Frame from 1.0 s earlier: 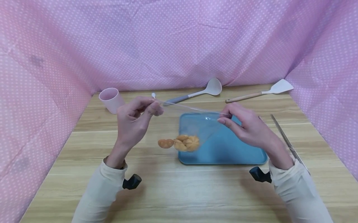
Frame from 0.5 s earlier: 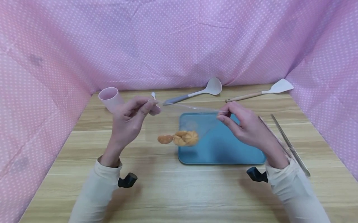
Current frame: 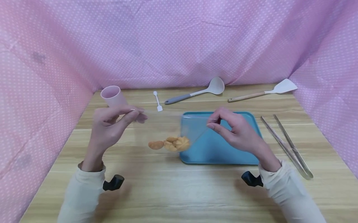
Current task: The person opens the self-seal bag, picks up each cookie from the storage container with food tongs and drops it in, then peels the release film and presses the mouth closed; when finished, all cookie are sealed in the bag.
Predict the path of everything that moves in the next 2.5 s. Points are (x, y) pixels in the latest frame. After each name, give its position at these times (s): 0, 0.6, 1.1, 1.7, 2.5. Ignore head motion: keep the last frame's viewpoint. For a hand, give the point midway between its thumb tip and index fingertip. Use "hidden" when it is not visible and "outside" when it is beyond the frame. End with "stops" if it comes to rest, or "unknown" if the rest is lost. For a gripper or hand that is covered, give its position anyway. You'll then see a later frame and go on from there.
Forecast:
clear self-seal bag with cookies: (172, 132) (159, 141) (159, 132) stops
left hand: (137, 114) (127, 125) (132, 108) (137, 105) (139, 110)
right hand: (209, 127) (191, 132) (182, 114) (179, 110) (179, 114)

